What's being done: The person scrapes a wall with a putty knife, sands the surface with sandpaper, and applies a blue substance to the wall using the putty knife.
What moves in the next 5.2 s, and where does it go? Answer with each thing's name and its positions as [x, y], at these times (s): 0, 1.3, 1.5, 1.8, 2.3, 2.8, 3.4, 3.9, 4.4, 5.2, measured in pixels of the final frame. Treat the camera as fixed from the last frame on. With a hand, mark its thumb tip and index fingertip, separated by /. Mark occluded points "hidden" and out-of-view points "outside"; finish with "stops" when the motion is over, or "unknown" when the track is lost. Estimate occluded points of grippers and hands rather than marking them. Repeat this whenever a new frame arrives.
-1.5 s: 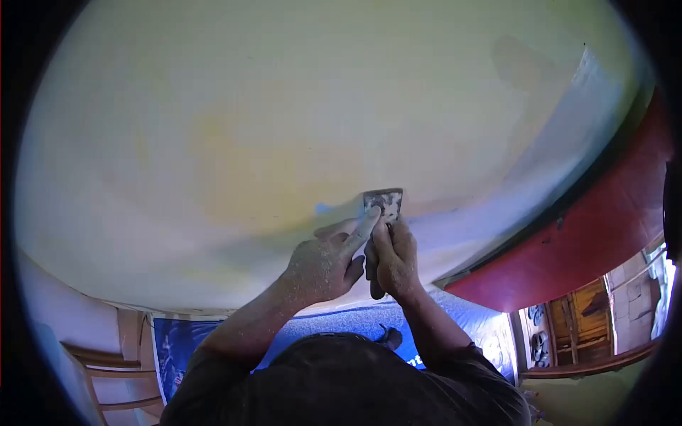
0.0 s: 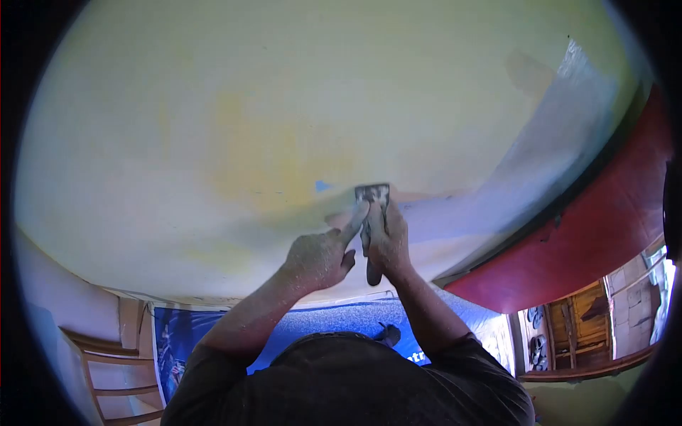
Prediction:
metal putty knife: [373, 215] [373, 210] [372, 218] [373, 206] [375, 217] [373, 229] [376, 224] [376, 223] [378, 204] [381, 191]
left hand: [348, 260]/[357, 205] [352, 257]/[355, 203] [351, 264]/[355, 212] [351, 254]/[353, 200] [353, 262]/[358, 211] [349, 269]/[359, 222] [355, 267]/[361, 215] [354, 265]/[360, 217] [356, 249]/[361, 195] [356, 243]/[361, 186]
right hand: [374, 204]/[368, 209] [376, 195]/[368, 206] [374, 209]/[369, 217] [375, 198]/[368, 207] [376, 206]/[370, 216] [373, 220]/[370, 229] [377, 214]/[372, 225] [377, 210]/[370, 223] [379, 193]/[372, 205] [383, 180]/[373, 195]

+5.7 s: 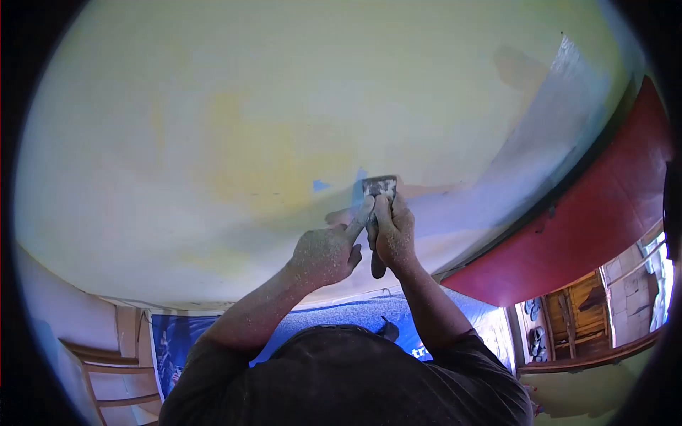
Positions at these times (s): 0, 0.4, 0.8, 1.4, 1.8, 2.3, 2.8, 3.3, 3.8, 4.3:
left hand: [355, 254]/[363, 202] [357, 259]/[367, 207] [356, 262]/[365, 210] [354, 251]/[366, 199] [355, 246]/[367, 194] [355, 258]/[365, 207] [355, 254]/[364, 204] [356, 243]/[365, 189] [357, 241]/[367, 186] [355, 251]/[366, 198]
right hand: [380, 194]/[374, 208] [384, 203]/[378, 217] [381, 206]/[377, 220] [380, 197]/[375, 212] [384, 191]/[377, 204] [381, 203]/[373, 218] [381, 198]/[375, 213] [383, 184]/[376, 199] [384, 181]/[375, 193] [383, 194]/[376, 208]

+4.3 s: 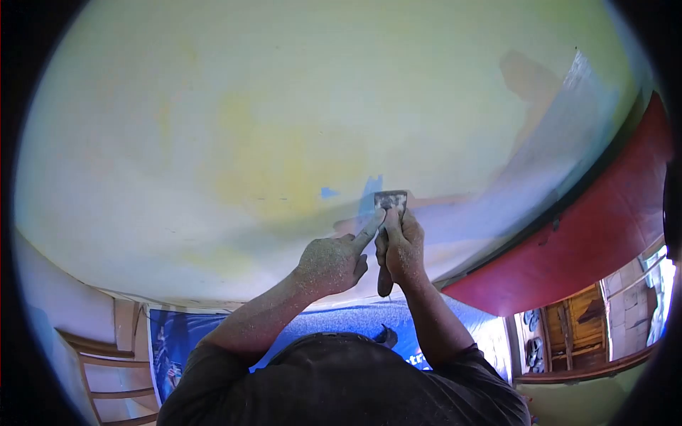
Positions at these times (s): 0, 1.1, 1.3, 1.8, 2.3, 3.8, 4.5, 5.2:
metal putty knife: [389, 222] [386, 219] [388, 205] [383, 207] [378, 221] [388, 290] [408, 291] [426, 309]
folded gray sandpaper: hidden hidden hidden hidden hidden [321, 308] [361, 340] [372, 203]
left hand: [360, 260]/[374, 208] [359, 261]/[369, 208] [362, 250]/[367, 191] [358, 253]/[363, 196] [355, 263]/[361, 211] [319, 270]/[324, 275] [356, 314]/[366, 324] [374, 207]/[361, 207]
right hand: [391, 205]/[384, 218] [388, 204]/[380, 218] [391, 189]/[381, 205] [386, 195]/[376, 206] [379, 211]/[372, 217] [375, 293]/[385, 289] [409, 297]/[410, 294] [428, 316]/[424, 312]

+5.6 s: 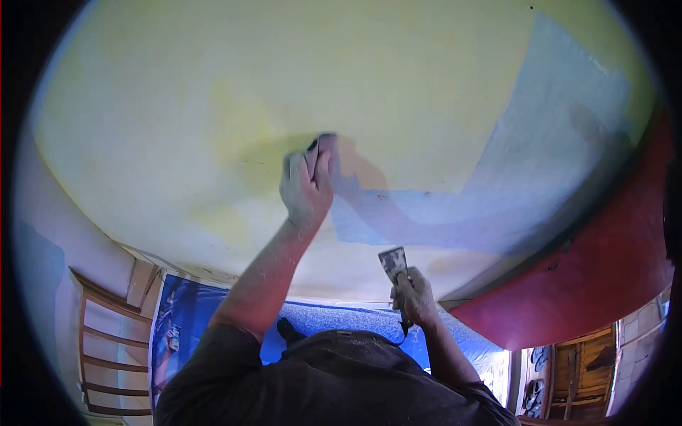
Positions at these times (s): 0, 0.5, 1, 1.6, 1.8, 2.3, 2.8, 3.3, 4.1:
metal putty knife: [400, 276] [365, 220] [351, 203] [361, 199] [359, 215] [355, 189] [359, 192] [361, 206] [352, 205]
folded gray sandpaper: [322, 153] [321, 182] [303, 164] stops
left hand: [326, 154]/[311, 163] [323, 185]/[306, 189] [303, 167]/[279, 169] stops
right hand: [399, 274]/[396, 279] [362, 221]/[363, 229] [343, 207]/[353, 203] [352, 225]/[357, 206] [351, 230]/[357, 215] [355, 181]/[351, 197] [352, 210]/[356, 194] [351, 219]/[357, 205] [352, 199]/[356, 201]

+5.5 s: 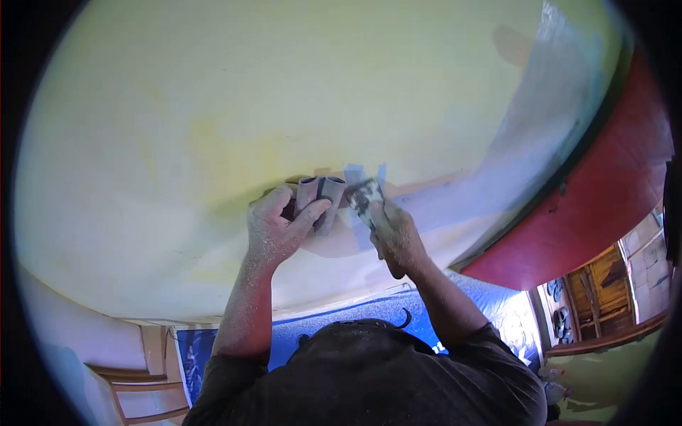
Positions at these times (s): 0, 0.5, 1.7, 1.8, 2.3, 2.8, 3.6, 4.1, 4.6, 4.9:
metal putty knife: [373, 211] [375, 203] [376, 192] [374, 200] [372, 225] [370, 211] [370, 211] [365, 201] stops
right hand: [371, 230]/[373, 216] [374, 210]/[375, 200] [370, 202]/[374, 195] [372, 218]/[374, 200] [371, 227]/[372, 221] [370, 221]/[368, 207] [365, 215]/[371, 202] [365, 203]/[363, 206] [363, 201]/[368, 199] [367, 207]/[368, 201]

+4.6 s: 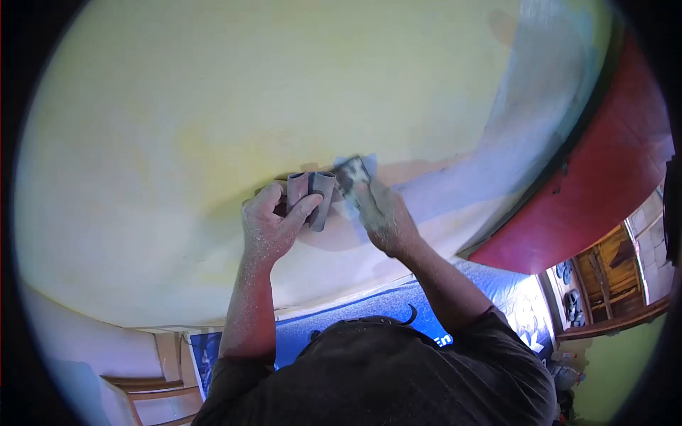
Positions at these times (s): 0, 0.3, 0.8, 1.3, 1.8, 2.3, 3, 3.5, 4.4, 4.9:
metal putty knife: [361, 190] [363, 191] [366, 187] [375, 209] [372, 191] [375, 183] [382, 230] [383, 232] [391, 217] [390, 213]
folded gray sandpaper: [311, 196] [311, 196] [312, 197] [311, 197] [311, 199] [312, 198] [319, 215] [349, 233] [392, 246] [388, 244]
left hand: [316, 197]/[292, 208] [316, 200]/[293, 208] [318, 198]/[292, 210] [314, 198]/[290, 208] [317, 200]/[291, 210] [316, 202]/[293, 210] [325, 222]/[308, 217] [368, 237]/[354, 231] [382, 247]/[388, 209] [380, 244]/[387, 204]
right hand: [357, 192]/[363, 190] [360, 198]/[363, 193] [364, 190]/[365, 187] [373, 203]/[370, 200] [364, 189]/[369, 183] [376, 205]/[374, 185] [381, 228]/[385, 235] [378, 242]/[380, 238] [397, 236]/[392, 245] [398, 227]/[395, 245]

